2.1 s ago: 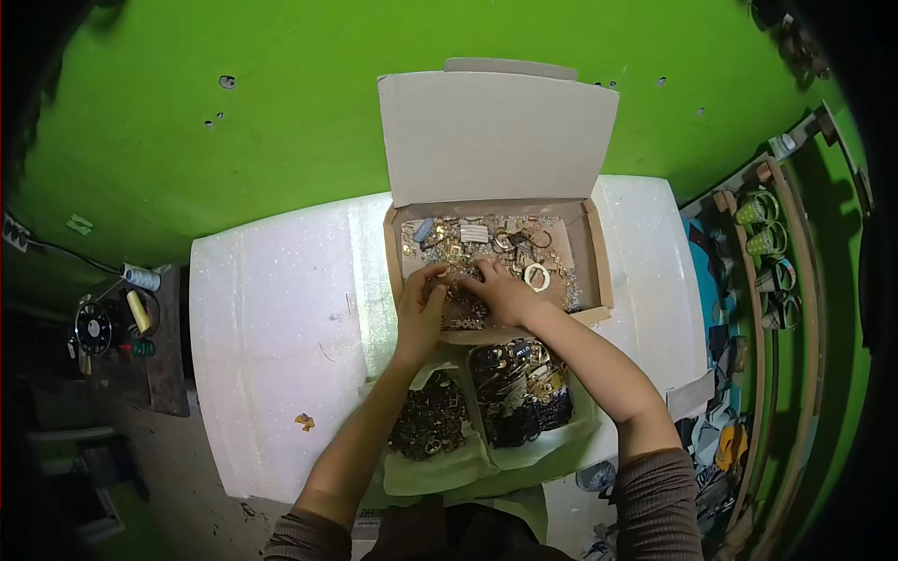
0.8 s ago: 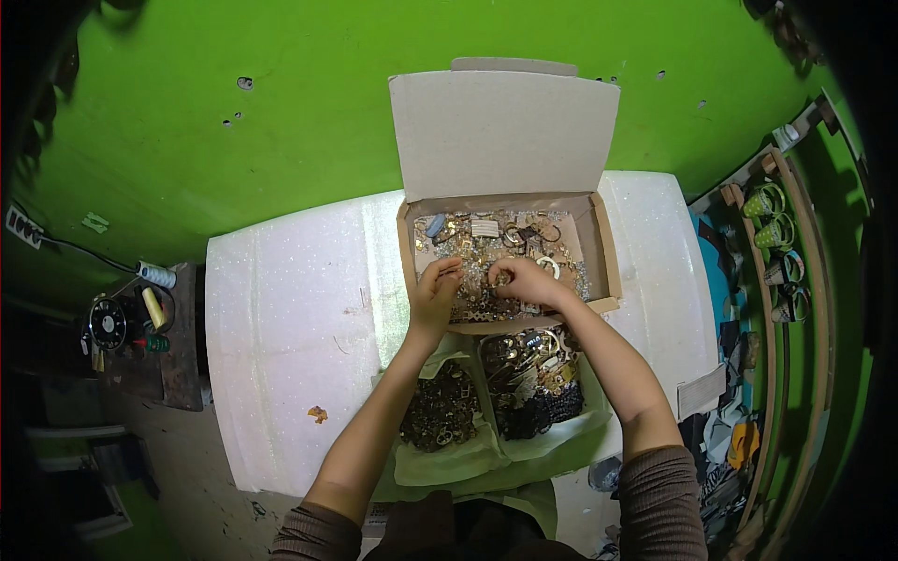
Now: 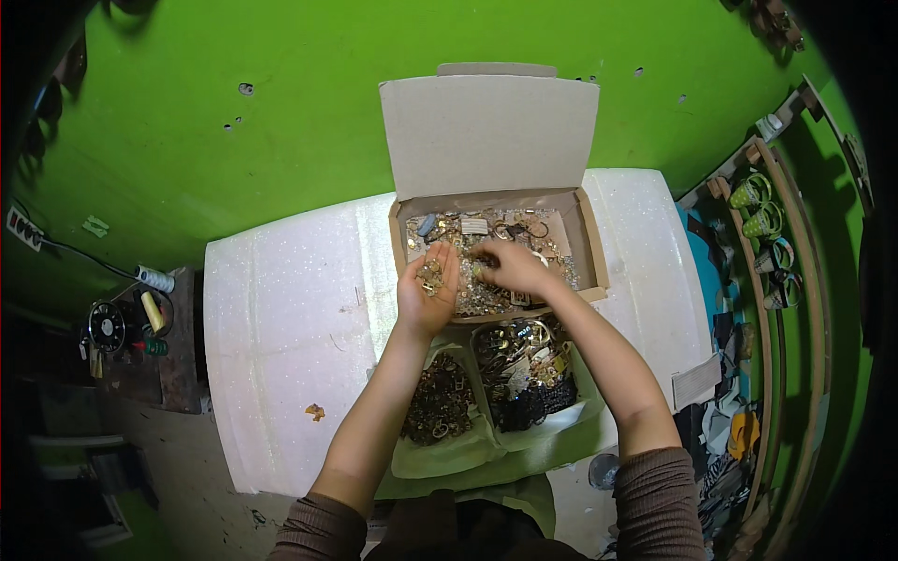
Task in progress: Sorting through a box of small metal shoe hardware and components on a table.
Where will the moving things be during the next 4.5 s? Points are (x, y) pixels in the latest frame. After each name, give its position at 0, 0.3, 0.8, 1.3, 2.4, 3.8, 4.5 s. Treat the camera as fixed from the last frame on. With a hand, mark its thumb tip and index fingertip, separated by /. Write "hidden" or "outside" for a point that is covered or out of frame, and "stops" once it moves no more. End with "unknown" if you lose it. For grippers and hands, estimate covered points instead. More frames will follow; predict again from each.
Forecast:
handful of small gold metal hardware: (431, 278) (425, 283) (432, 280) (490, 286) (397, 407) (380, 410) (423, 409)
left hand: (424, 256)/(436, 244) (418, 262)/(431, 249) (422, 263)/(434, 249) (478, 268)/(492, 256) (381, 391)/(391, 380) (366, 397)/(373, 384) (407, 397)/(422, 372)
right hand: (483, 275)/(474, 250) (486, 311)/(472, 288) (494, 290)/(488, 277) (515, 287)/(502, 275) (411, 416)/(389, 395) (471, 390)/(469, 379) (448, 420)/(444, 401)

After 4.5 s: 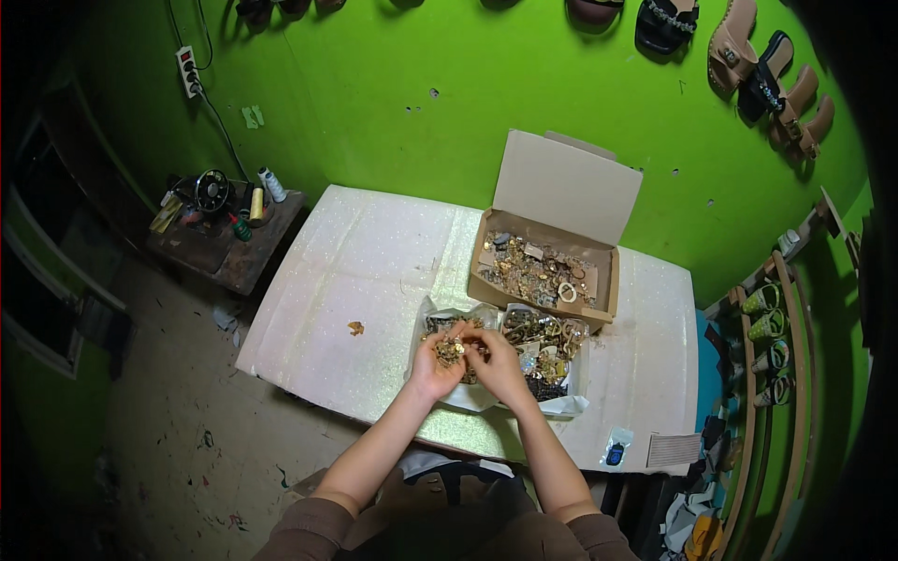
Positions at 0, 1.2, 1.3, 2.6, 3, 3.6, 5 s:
handful of small gold metal hardware: (449, 351) (425, 355) (423, 352) (434, 351) (426, 341) hidden (438, 345)
left hand: (443, 334)/(462, 322) (416, 340)/(431, 324) (415, 338)/(431, 322) (435, 333)/(459, 331) (423, 323)/(446, 319) unknown
right hand: (470, 350)/(472, 337) (484, 357)/(484, 352) (483, 358)/(484, 353) (456, 352)/(456, 343) (471, 360)/(475, 353) (435, 363)/(434, 358) (462, 349)/(451, 345)

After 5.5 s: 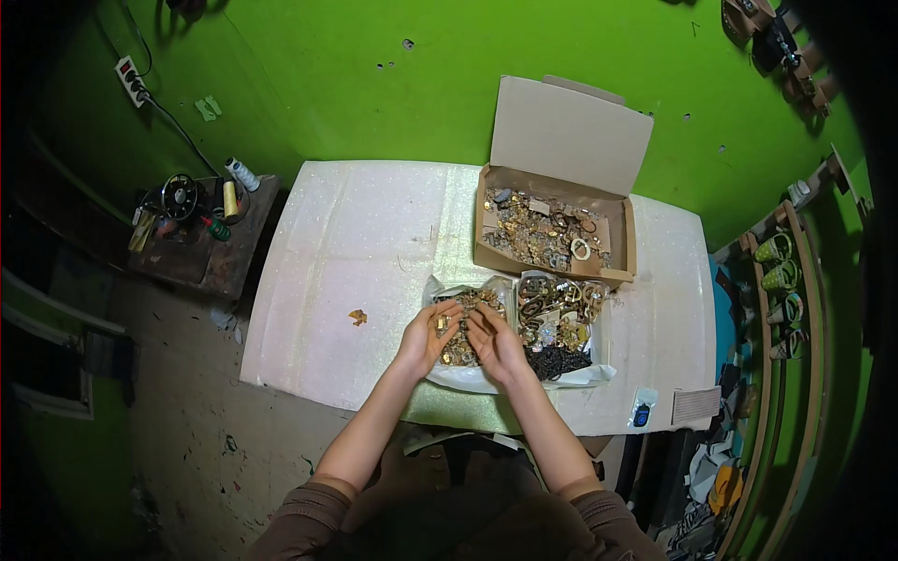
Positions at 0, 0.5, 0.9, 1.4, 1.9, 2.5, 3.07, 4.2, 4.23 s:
handful of small gold metal hardware: (443, 324) (460, 333) (464, 322) hidden hidden hidden hidden hidden hidden
left hand: (433, 304)/(454, 303) (450, 296)/(472, 311) (437, 291)/(461, 295) (440, 300)/(462, 302) (436, 307)/(459, 307) (479, 307)/(484, 293) (558, 267)/(557, 256) (480, 196)/(490, 195) (480, 195)/(490, 195)
right hand: (489, 311)/(478, 305) (475, 324)/(464, 319) (478, 313)/(467, 302) (498, 306)/(494, 293) (503, 314)/(500, 300) (507, 309)/(497, 294) (584, 291)/(568, 281) (513, 258)/(510, 255) (521, 257)/(517, 255)

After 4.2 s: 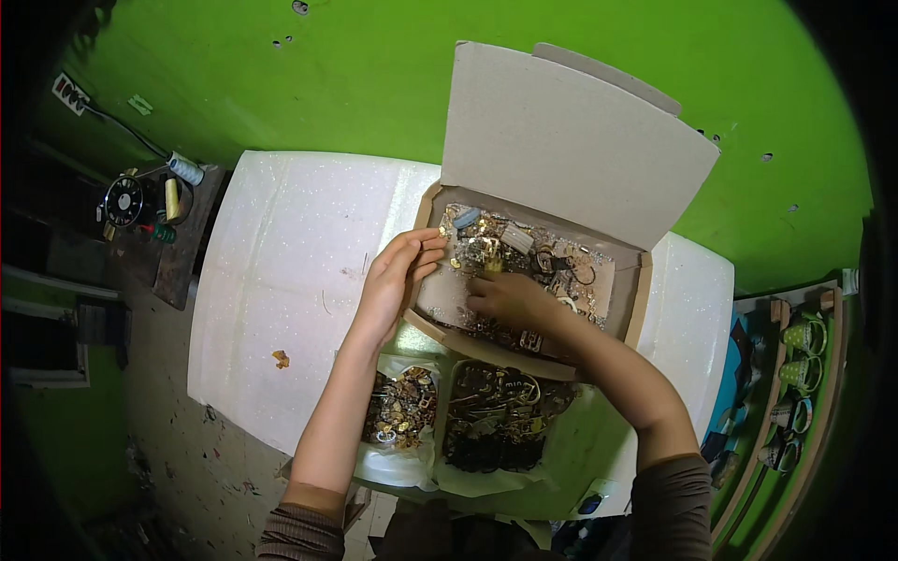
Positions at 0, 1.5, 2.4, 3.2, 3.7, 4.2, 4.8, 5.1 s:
handful of gold buckles and ornaments: hidden (449, 281) (454, 284) (452, 286) (452, 290) (453, 290) (468, 293) (495, 305)
left hand: (415, 239)/(437, 232) (453, 258)/(484, 250) (445, 261)/(471, 252) (445, 259)/(465, 250) (444, 265)/(460, 253) (445, 264)/(463, 255) (458, 267)/(478, 258) (482, 272)/(507, 267)
right hand: (482, 308)/(477, 304) (480, 255)/(481, 257) (506, 332)/(498, 317) (510, 283)/(496, 260) (502, 321)/(499, 311) (492, 338)/(491, 310) (509, 296)/(505, 285) (521, 307)/(494, 293)

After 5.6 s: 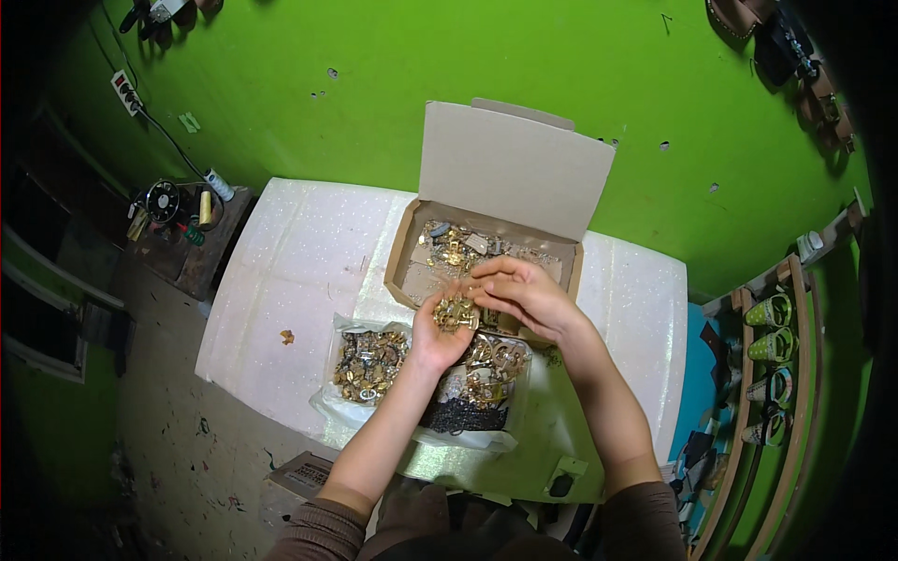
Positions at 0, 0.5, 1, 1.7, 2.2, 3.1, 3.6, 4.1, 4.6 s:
handful of gold buckles and ornaments: (455, 311) (344, 360) (351, 365) (351, 375) (354, 380) (380, 388) (409, 402) (412, 405) (367, 390)
small gold metal piece: hidden hidden hidden hidden (343, 382) (522, 399) (516, 395) (500, 393) hidden
left hand: (440, 290)/(455, 282) (338, 338)/(347, 330) (346, 344)/(359, 340) (349, 352)/(360, 350) (351, 358)/(362, 357) (376, 368)/(384, 366) (398, 381)/(408, 376) (402, 385)/(413, 376) (361, 371)/(382, 357)
right hand: (487, 282)/(476, 273) (421, 365)/(415, 354) (356, 382)/(365, 373) (351, 392)/(358, 386) (344, 388)/(347, 381) (524, 399)/(525, 397) (522, 396)/(522, 394) (510, 401)/(507, 395) (373, 412)/(367, 392)

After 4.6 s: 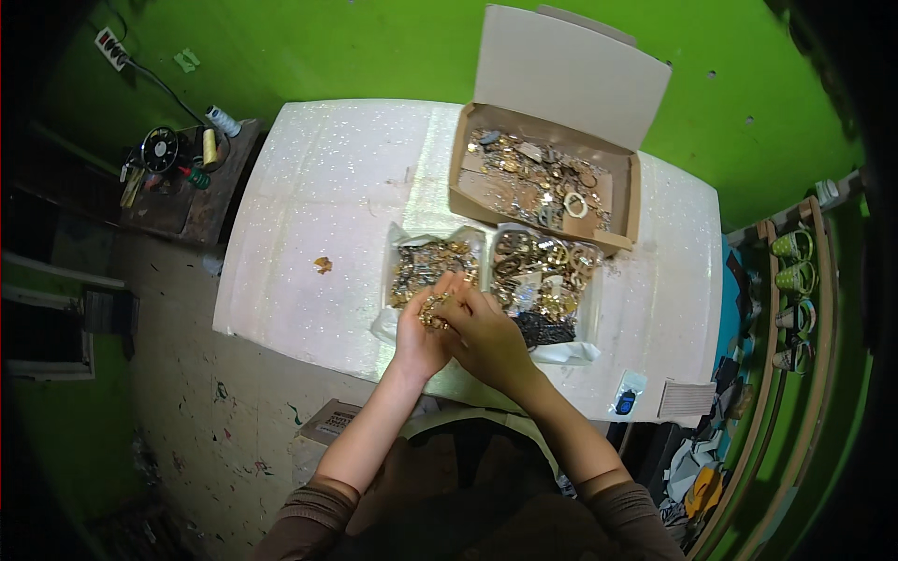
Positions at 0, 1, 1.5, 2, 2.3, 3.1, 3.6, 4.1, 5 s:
handful of gold buckles and ornaments: (434, 311) (391, 287) (395, 291) (401, 301) (404, 306) (405, 305) stops
left hand: (426, 290)/(448, 272) (384, 266)/(405, 255) (386, 271)/(407, 259) unknown
right hand: (451, 333)/(445, 310) (463, 290)/(467, 283) (455, 291)/(460, 283) (449, 298)/(454, 288) (411, 311)/(416, 296) (423, 305)/(429, 295) (414, 318)/(419, 302) (428, 310)/(433, 303) (422, 310)/(427, 299)

